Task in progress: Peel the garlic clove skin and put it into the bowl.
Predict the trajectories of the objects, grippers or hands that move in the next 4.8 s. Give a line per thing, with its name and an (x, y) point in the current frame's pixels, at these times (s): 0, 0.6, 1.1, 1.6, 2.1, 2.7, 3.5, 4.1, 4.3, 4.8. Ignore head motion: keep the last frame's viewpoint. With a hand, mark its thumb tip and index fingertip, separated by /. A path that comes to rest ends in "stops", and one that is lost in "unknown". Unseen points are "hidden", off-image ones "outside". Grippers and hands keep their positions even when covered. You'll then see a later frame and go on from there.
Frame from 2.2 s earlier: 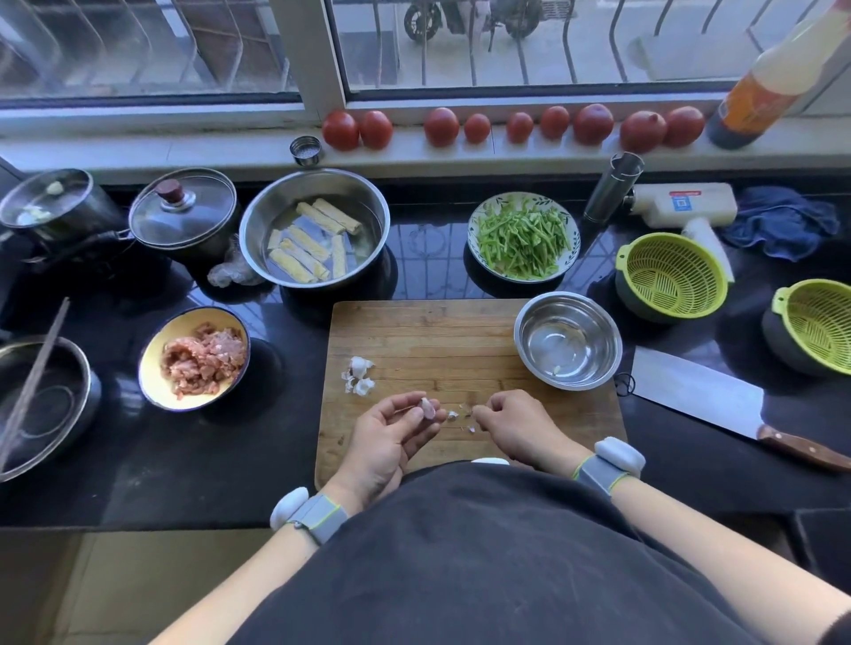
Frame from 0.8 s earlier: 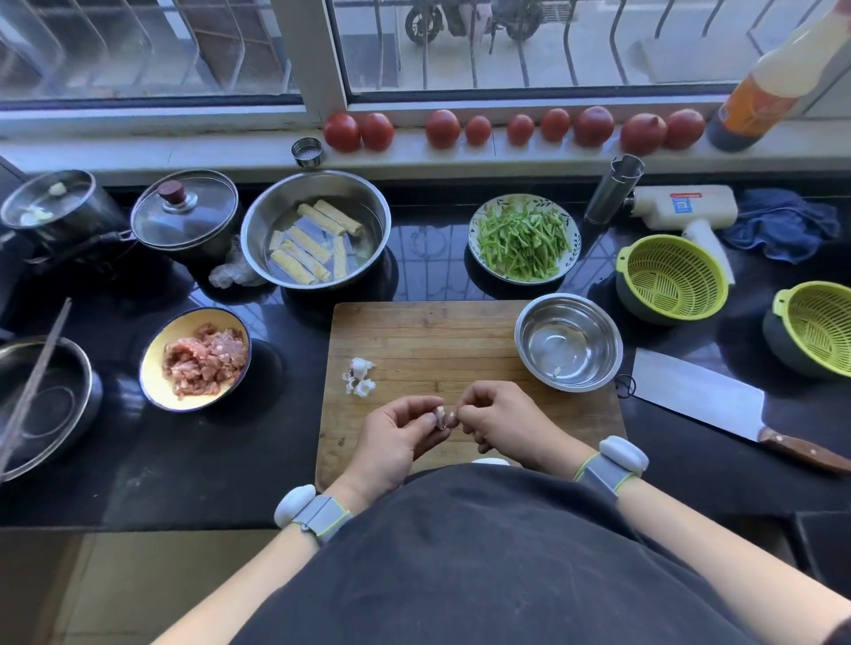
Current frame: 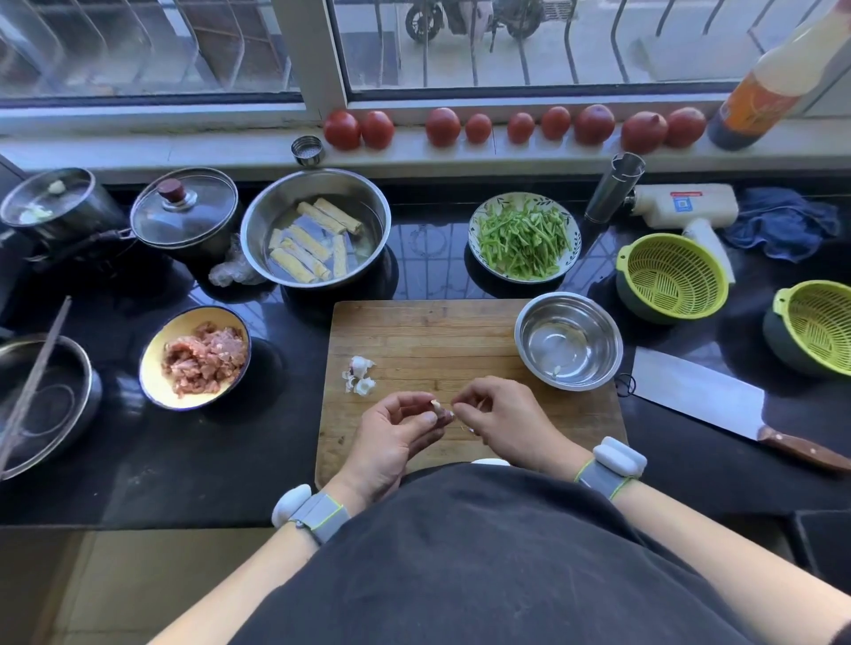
right hand: (451, 406)/(452, 409) (452, 410)/(448, 416) (451, 408)/(449, 413) (454, 411)/(455, 418) (464, 405)/(463, 412) (449, 408)/(449, 417) (453, 404)/(452, 414) (462, 412)/(465, 417) (473, 404)/(478, 422) (448, 408)/(446, 413)

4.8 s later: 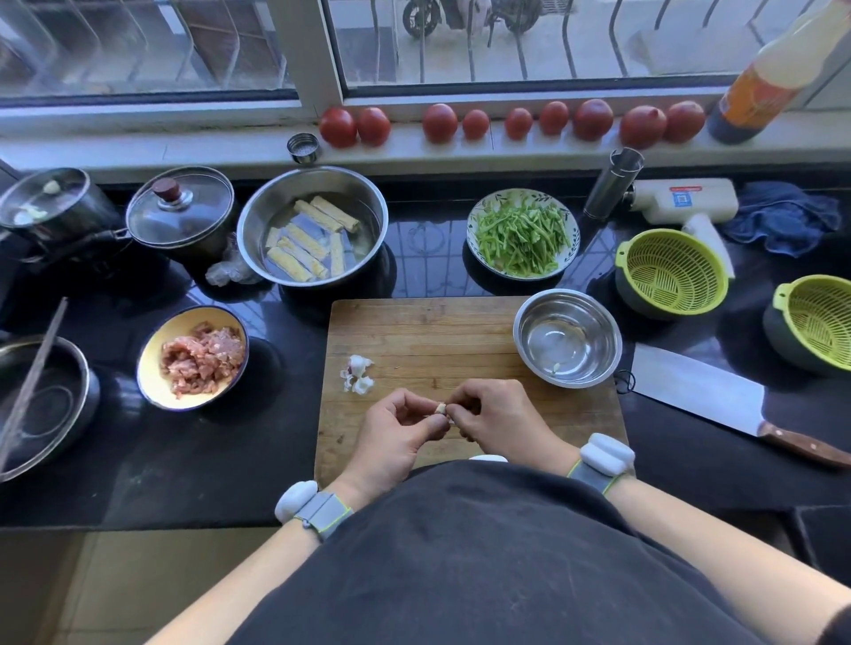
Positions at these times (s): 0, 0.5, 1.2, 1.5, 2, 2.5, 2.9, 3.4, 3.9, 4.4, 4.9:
left hand: (444, 421)/(434, 414) (451, 422)/(444, 417) (430, 410)/(432, 396) (437, 419)/(435, 405) (447, 422)/(441, 414) (442, 416)/(440, 409) (431, 418)/(436, 403) (433, 415)/(445, 402) (444, 417)/(455, 406) (442, 419)/(444, 399) (438, 415)/(446, 399)
right hand: (447, 407)/(445, 412) (453, 410)/(456, 416) (469, 408)/(481, 422) (468, 408)/(459, 407) (450, 409)/(450, 416) (452, 409)/(454, 415) (487, 417)/(474, 415) (447, 413)/(447, 422) (452, 414)/(454, 421) (447, 412)/(448, 418) (443, 407)/(447, 419)

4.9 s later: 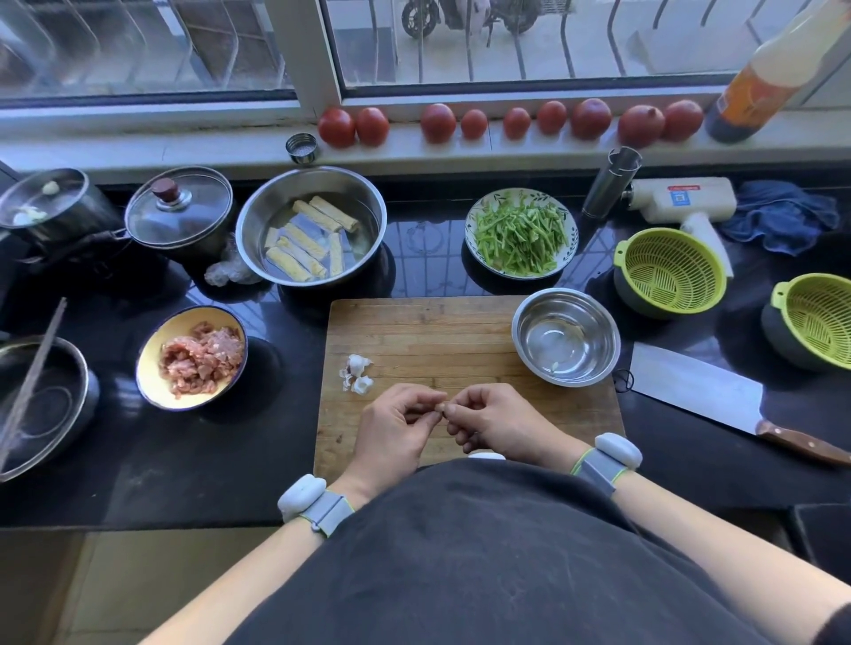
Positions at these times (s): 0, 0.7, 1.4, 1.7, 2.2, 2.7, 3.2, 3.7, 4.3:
garlic clove: (440, 407) (418, 399) (433, 409) (439, 410) (440, 409) (430, 405) (439, 406) stops
left hand: (437, 414)/(444, 398) (420, 402)/(425, 393) (435, 416)/(437, 396) (442, 419)/(445, 400) (442, 416)/(446, 401) (428, 410)/(435, 395) (438, 413)/(443, 397) (440, 416)/(443, 396) (440, 415)/(443, 403)
right hand: (441, 406)/(446, 418) (457, 413)/(463, 421) (461, 403)/(474, 425) (437, 412)/(449, 413) (444, 412)/(453, 419) (464, 412)/(471, 408) (441, 410)/(447, 407) (444, 405)/(447, 409) (452, 412)/(452, 414)

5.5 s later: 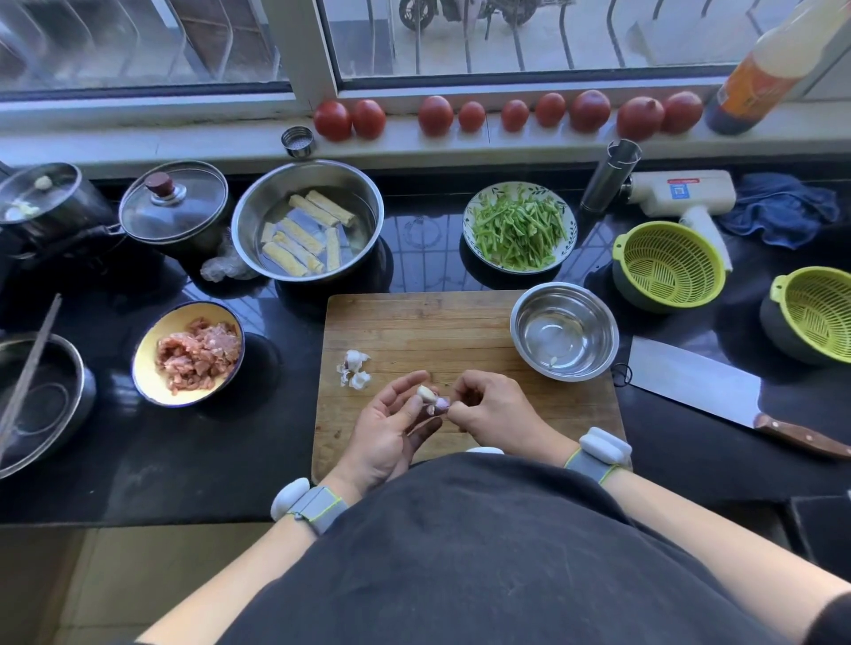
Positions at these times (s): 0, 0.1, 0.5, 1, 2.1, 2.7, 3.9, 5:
garlic clove: (427, 395) (423, 392) (423, 399) (436, 403) (429, 401) (437, 404) (437, 404) (444, 409)
left hand: (421, 396)/(426, 377) (417, 394)/(424, 375) (425, 400)/(424, 384) (441, 410)/(435, 400) (425, 407)/(431, 393) (442, 410)/(439, 397) (442, 410)/(438, 398) (443, 416)/(443, 404)
right hand: (451, 408)/(454, 411) (452, 407)/(457, 412) (464, 405)/(474, 420) (444, 401)/(446, 406) (460, 400)/(465, 408) (446, 404)/(446, 413) (449, 405)/(448, 411) (453, 410)/(458, 414)

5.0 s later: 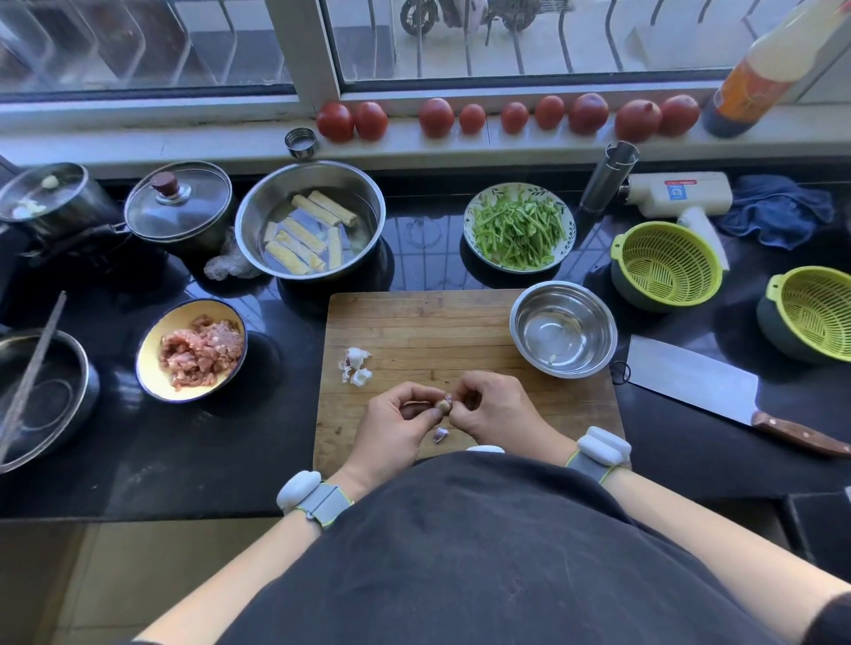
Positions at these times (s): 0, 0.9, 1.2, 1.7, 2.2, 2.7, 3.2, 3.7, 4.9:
garlic clove: (444, 404) (430, 398) (434, 403) (446, 400) (427, 401) (426, 407) (428, 407) (438, 404) (425, 395)
left hand: (443, 411)/(443, 399) (424, 404)/(431, 389) (438, 407)/(441, 390) (444, 404)/(447, 396) (430, 403)/(431, 391) (429, 410)/(430, 400) (431, 413)/(432, 399) (442, 414)/(435, 404) (430, 400)/(429, 387)
right hand: (453, 406)/(458, 409) (460, 395)/(461, 409) (442, 397)/(445, 405) (448, 402)/(453, 410) (471, 396)/(480, 411) (481, 402)/(471, 402) (477, 398)/(476, 399) (451, 405)/(447, 410) (458, 407)/(462, 413)

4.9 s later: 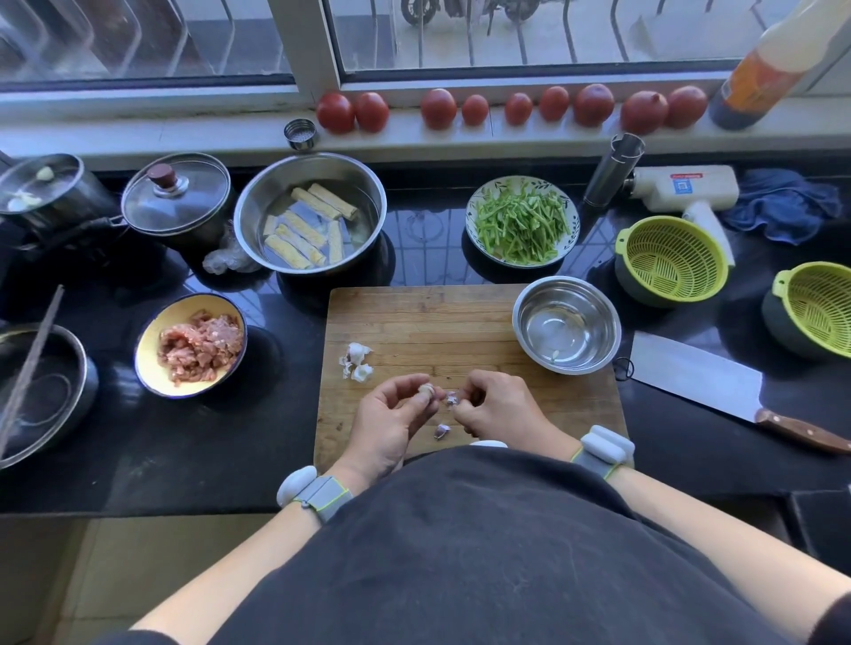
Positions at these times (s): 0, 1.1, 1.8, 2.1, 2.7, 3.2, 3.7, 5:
garlic clove: (427, 391) (443, 397) (449, 400) (452, 397) (448, 378) (452, 375) (449, 377) (437, 378)
left hand: (432, 396)/(431, 383) (447, 399)/(440, 394) (455, 410)/(441, 405) (449, 394)/(445, 396) (454, 376)/(458, 375) (452, 374)/(458, 367) (446, 369)/(456, 364) (447, 378)/(447, 371)
right hand: (461, 403)/(464, 410) (456, 398)/(455, 403) (455, 411)/(470, 424) (455, 398)/(470, 408) (443, 352)/(441, 395) (454, 343)/(462, 393) (455, 355)/(458, 390) (438, 368)/(438, 386)

